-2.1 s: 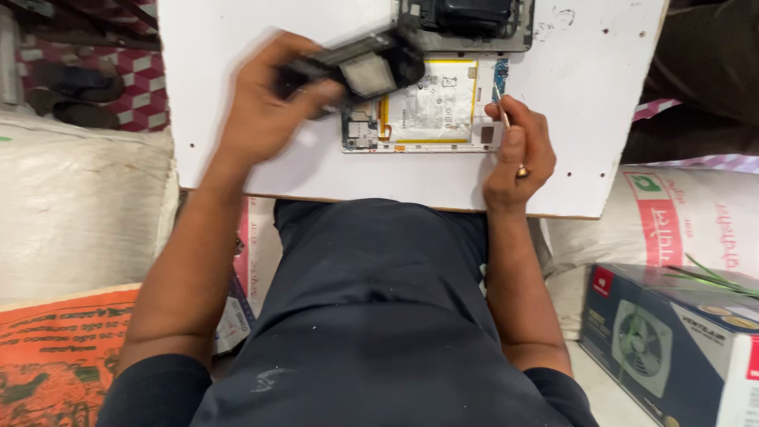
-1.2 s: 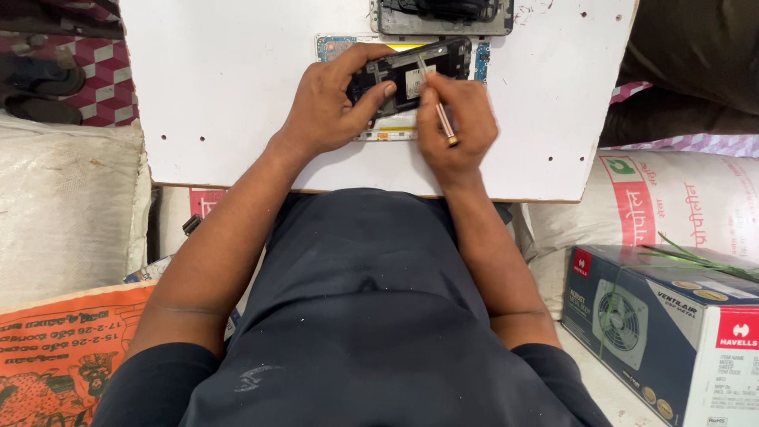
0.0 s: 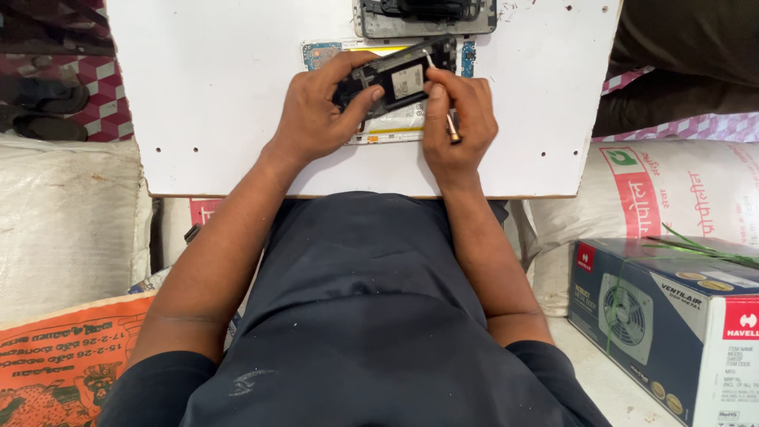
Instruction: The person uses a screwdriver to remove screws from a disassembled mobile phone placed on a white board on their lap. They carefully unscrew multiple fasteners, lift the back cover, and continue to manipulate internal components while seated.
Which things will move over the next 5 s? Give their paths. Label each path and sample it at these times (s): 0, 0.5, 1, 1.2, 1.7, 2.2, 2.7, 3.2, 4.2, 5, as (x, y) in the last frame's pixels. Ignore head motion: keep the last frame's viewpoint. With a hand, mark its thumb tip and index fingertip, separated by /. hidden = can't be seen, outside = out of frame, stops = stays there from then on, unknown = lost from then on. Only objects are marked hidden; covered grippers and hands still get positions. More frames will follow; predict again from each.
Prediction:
small copper-coloured screwdriver: (444, 102) (408, 117) (437, 104) (416, 106) (438, 106) (423, 111) (428, 102) (427, 107) (404, 125) (404, 120)
left hand: (379, 90)/(370, 60) (381, 90)/(374, 58) (379, 89)/(372, 56) (381, 88)/(374, 55) (382, 91)/(374, 57) (383, 92)/(374, 56) (380, 90)/(372, 57) (381, 91)/(373, 57) (372, 98)/(376, 34) (369, 99)/(368, 14)
right hand: (438, 85)/(432, 70) (405, 105)/(396, 83) (428, 82)/(423, 62) (414, 97)/(409, 78) (436, 87)/(431, 65) (417, 94)/(409, 74) (424, 91)/(416, 70) (421, 92)/(407, 73) (396, 108)/(389, 94) (397, 109)/(391, 93)

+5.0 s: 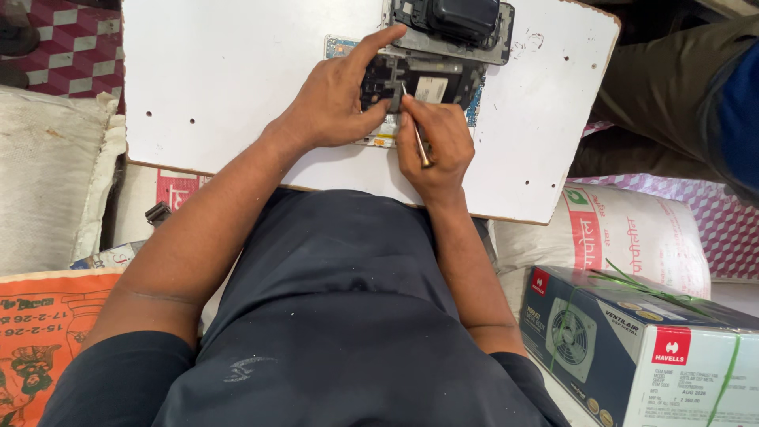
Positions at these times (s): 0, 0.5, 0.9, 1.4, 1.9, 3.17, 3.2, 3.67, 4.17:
black phone frame: (420, 84) (418, 80) (428, 78) (431, 73) (420, 69) (423, 76) (421, 74) (417, 79) (418, 82)
small copper-coloured screwdriver: (416, 129) (420, 125) (423, 127) (422, 125) (434, 125) (424, 135) (421, 132) (417, 142) (419, 133)
left hand: (381, 103)/(398, 22) (384, 100)/(394, 13) (391, 99)/(399, 21) (400, 89)/(413, 17) (381, 95)/(391, 16) (385, 94)/(385, 46) (384, 93)/(384, 45) (382, 95)/(387, 53) (384, 88)/(378, 76)
right hand: (410, 117)/(409, 101) (413, 108)/(414, 93) (415, 109)/(414, 93) (418, 110)/(419, 96) (427, 107)/(421, 94) (415, 116)/(414, 103) (411, 116)/(410, 104) (409, 120)/(406, 108) (411, 112)/(408, 101)

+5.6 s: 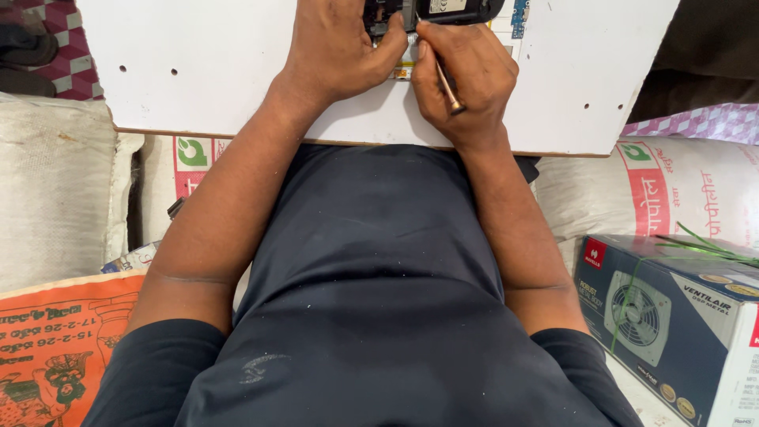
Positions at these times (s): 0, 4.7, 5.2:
right hand: (428, 40)/(425, 20) (408, 37)/(407, 19) (415, 44)/(409, 30)

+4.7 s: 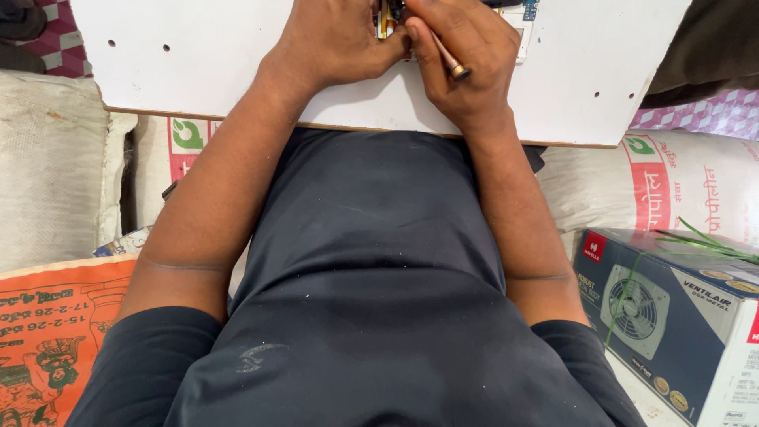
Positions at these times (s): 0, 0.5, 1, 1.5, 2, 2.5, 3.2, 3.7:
small copper-coloured screwdriver: (435, 42) (434, 42) (447, 68) (464, 101) (484, 139) (432, 33) (429, 41) (450, 47)
right hand: (415, 18)/outside (422, 26)/(417, 11) (490, 348)/(543, 362) (508, 317)/(538, 311) (441, 93)/(452, 44) (415, 25)/(419, 9) (406, 26)/(414, 14) (425, 24)/(419, 22)

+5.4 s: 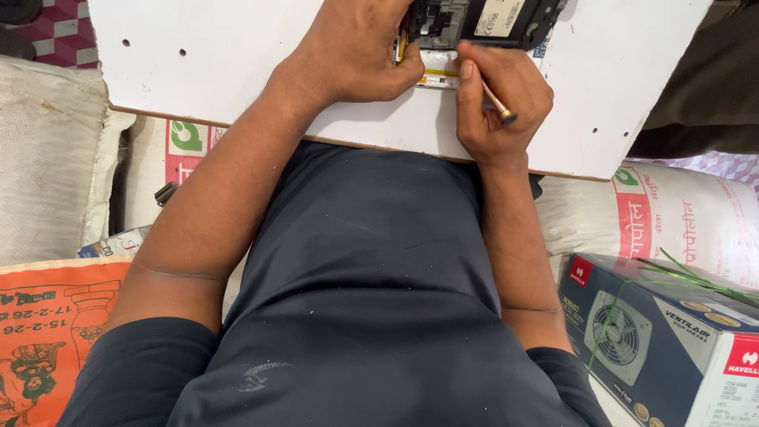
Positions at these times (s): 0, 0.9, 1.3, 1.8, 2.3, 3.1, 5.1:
small copper-coloured screwdriver: (484, 85) (493, 74) (493, 59) (535, 48) (516, 50) (514, 52) (494, 64)
right hand: (472, 58)/(467, 39) (495, 54)/(493, 24) (495, 45)/(502, 28) (515, 26)/(523, 10) (512, 25)/(513, 15) (513, 23)/(516, 14) (491, 35)/(486, 31)

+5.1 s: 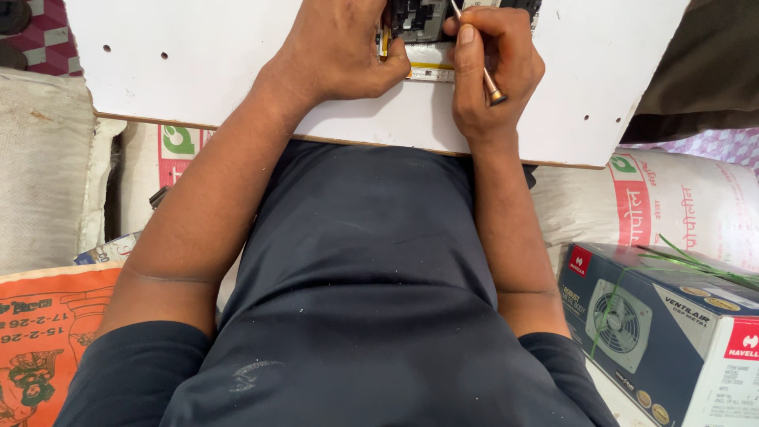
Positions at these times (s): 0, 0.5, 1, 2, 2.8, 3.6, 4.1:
small copper-coloured screwdriver: (477, 55) (484, 50) (475, 74) (544, 33) (480, 61) (529, 60) (512, 29)
right hand: (472, 25)/(466, 21) (474, 12)/(469, 9) (465, 38)/(462, 46) outside/(538, 0) (469, 17)/(467, 27) (528, 19)/(523, 30) outside/(494, 15)

